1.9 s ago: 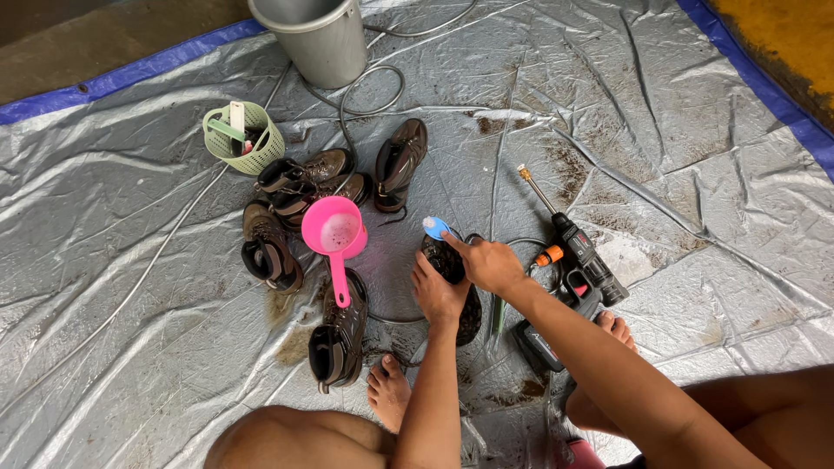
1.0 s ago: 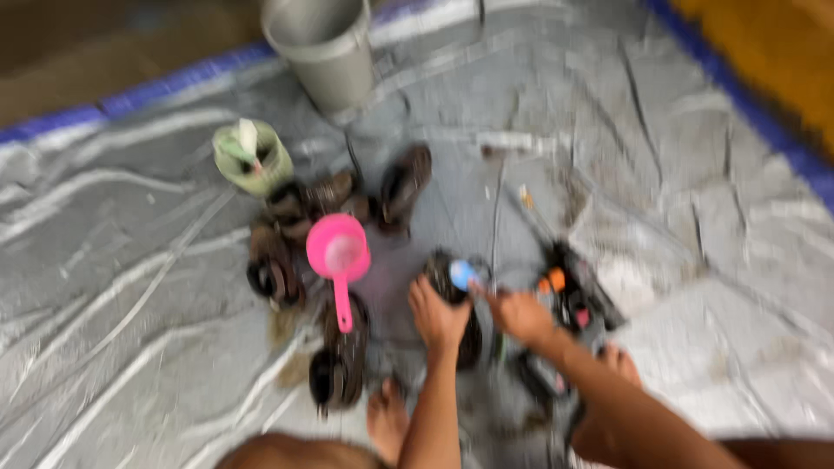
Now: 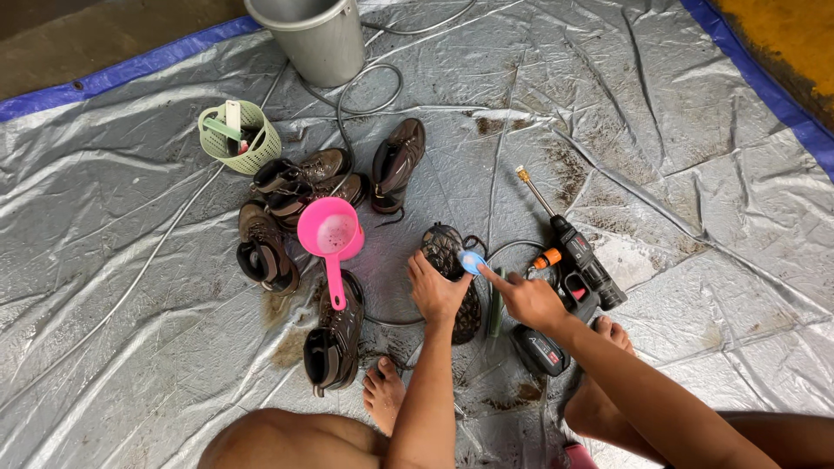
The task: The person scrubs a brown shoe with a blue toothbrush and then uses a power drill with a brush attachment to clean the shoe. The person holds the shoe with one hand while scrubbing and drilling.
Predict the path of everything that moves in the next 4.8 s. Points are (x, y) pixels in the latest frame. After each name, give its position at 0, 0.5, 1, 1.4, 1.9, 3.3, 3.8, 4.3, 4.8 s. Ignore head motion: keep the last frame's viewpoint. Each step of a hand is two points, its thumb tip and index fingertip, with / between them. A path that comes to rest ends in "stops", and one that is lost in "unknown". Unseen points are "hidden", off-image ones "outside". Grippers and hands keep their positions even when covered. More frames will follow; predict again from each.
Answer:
blue toothbrush-style scrub brush: (503, 284) (456, 243) (487, 265) (488, 271) (495, 296) (490, 244) (483, 256) (491, 266) (493, 262)
left hand: (470, 275)/(421, 252) (475, 276)/(426, 255) (472, 272)/(420, 255) (472, 266)/(417, 251) (476, 285)/(419, 269) (485, 303)/(426, 270) (484, 301)/(431, 272) (485, 304)/(426, 270) (483, 304)/(429, 276)
right hand: (505, 288)/(476, 268) (460, 251)/(431, 228) (489, 274)/(465, 250) (493, 279)/(466, 261) (499, 305)/(467, 284) (491, 250)/(452, 241) (482, 262)/(448, 261) (487, 274)/(454, 271) (489, 269)/(458, 264)

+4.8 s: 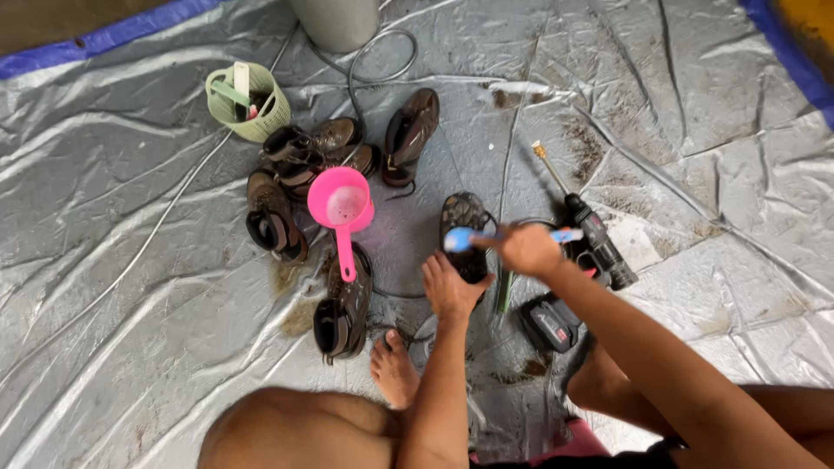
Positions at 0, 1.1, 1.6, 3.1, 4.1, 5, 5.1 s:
brown hiking shoe: (467, 251) (460, 252) (460, 251) (454, 241) (454, 243) (456, 228) (459, 226)
blue toothbrush-style scrub brush: (506, 238) (485, 231) (492, 233) (504, 243) (523, 246) (495, 246) (497, 240)
right hand: (501, 245)/(469, 239) (485, 242)/(449, 237) (488, 237)/(450, 236) (504, 252)/(471, 244) (520, 253)/(492, 243) (495, 254)/(468, 250) (494, 246)/(467, 237)

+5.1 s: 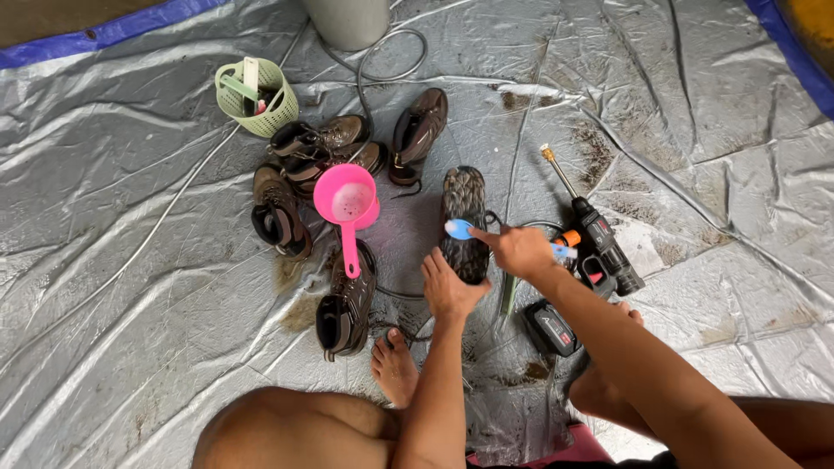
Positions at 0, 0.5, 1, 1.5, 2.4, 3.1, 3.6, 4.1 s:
brown hiking shoe: (464, 224) (471, 223) (482, 225) (476, 216) (466, 210) (478, 245) (465, 237) (473, 234)
blue toothbrush-style scrub brush: (503, 240) (513, 213) (514, 198) (518, 233) (512, 242) (508, 239) (514, 240) (510, 227)
left hand: (488, 283)/(436, 250) (485, 278)/(440, 243) (488, 281)/(451, 245) (490, 275)/(446, 240) (490, 267)/(436, 239) (450, 247)/(479, 206) (450, 203)/(448, 169) (462, 204)/(460, 171)
right hand: (499, 246)/(472, 236) (507, 222)/(477, 210) (495, 205)/(511, 207) (511, 236)/(484, 226) (511, 250)/(479, 239) (484, 253)/(487, 225) (506, 227)/(503, 251) (476, 243)/(495, 230)

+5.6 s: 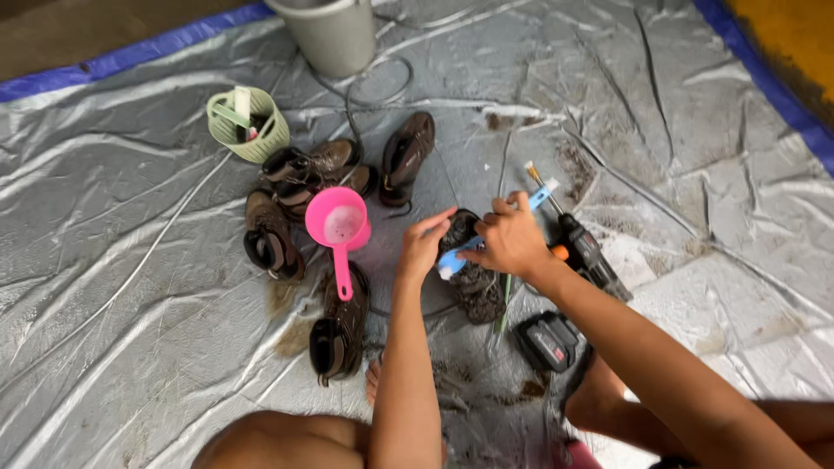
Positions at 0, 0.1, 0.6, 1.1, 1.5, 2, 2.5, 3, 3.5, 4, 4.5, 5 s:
blue toothbrush-style scrub brush: (494, 233) (517, 208) (522, 208) (527, 202) (513, 217) (519, 213) (528, 211) (528, 220) (530, 232) (530, 229) (521, 265) (511, 211)
left hand: (448, 220)/(455, 206) (449, 219)/(455, 209) (452, 221)/(455, 209) (462, 256)/(464, 205) (468, 261)/(471, 207) (463, 261)/(466, 207) (468, 255)/(466, 206) (465, 256)/(467, 207) (463, 258)/(465, 207) (454, 252)/(457, 204) (461, 259)/(462, 203) (465, 262)/(463, 213)
right hand: (462, 254)/(486, 235) (482, 224)/(512, 213) (487, 229)/(517, 213) (486, 219)/(521, 212) (474, 239)/(507, 224) (480, 233)/(511, 221) (489, 231)/(521, 222) (486, 239)/(518, 226) (487, 259)/(518, 239) (502, 262)/(532, 247) (494, 292)/(517, 270) (473, 239)/(504, 219)

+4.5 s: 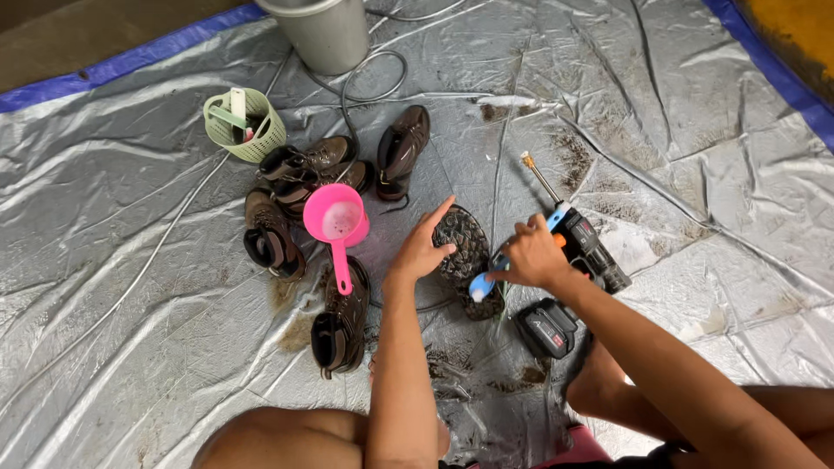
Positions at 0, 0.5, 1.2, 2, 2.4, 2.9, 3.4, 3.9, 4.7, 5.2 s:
blue toothbrush-style scrub brush: (516, 255) (502, 201) (515, 191) (516, 201) (522, 198) (523, 203) (540, 199) (524, 221) (508, 263) (506, 268)
left hand: (455, 251)/(453, 196) (458, 254)/(455, 205) (464, 253)/(453, 208) (468, 254)/(459, 206) (466, 255)/(458, 206) (462, 253)/(455, 205) (457, 250)/(450, 204) (448, 220)/(439, 202) stops
right hand: (490, 283)/(513, 260) (465, 231)/(496, 210) (472, 207)/(512, 201) (472, 225)/(509, 208) (478, 215)/(519, 208) (481, 228)/(522, 218) (494, 213)/(531, 206) (483, 243)/(519, 225) (487, 288)/(509, 265) (475, 291)/(501, 270)

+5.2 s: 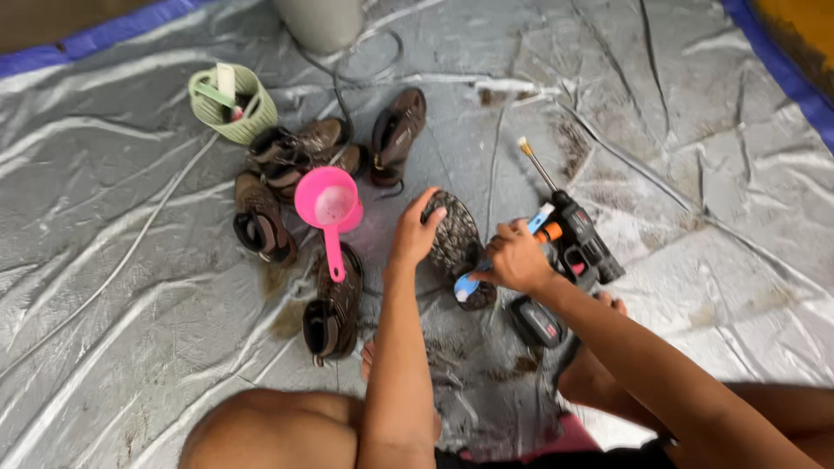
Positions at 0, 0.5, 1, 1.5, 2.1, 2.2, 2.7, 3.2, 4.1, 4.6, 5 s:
brown hiking shoe: (457, 248) (457, 247) (456, 242) (458, 241) (458, 240) (459, 238) (454, 242) (455, 251) (468, 259) stops
blue toothbrush-style scrub brush: (502, 255) (510, 259) (525, 242) (509, 264) (516, 268) (520, 255) (524, 251) (531, 237) (534, 205) (526, 192) (524, 177)
left hand: (443, 206)/(437, 186) (441, 206)/(432, 187) (462, 222)/(403, 176) (459, 221)/(411, 188) (460, 224)/(414, 185) (461, 221)/(417, 183) (452, 220)/(405, 186) (458, 232)/(417, 196) (462, 228)/(456, 196) stops
right hand: (471, 278)/(497, 258) (481, 287)/(510, 267) (493, 257)/(526, 244) (484, 294)/(507, 269) (489, 297)/(519, 275) (498, 276)/(521, 257) (492, 267)/(523, 255) (501, 241)/(530, 242) (493, 222)/(519, 213) (484, 217)/(509, 204) (487, 207)/(514, 193)

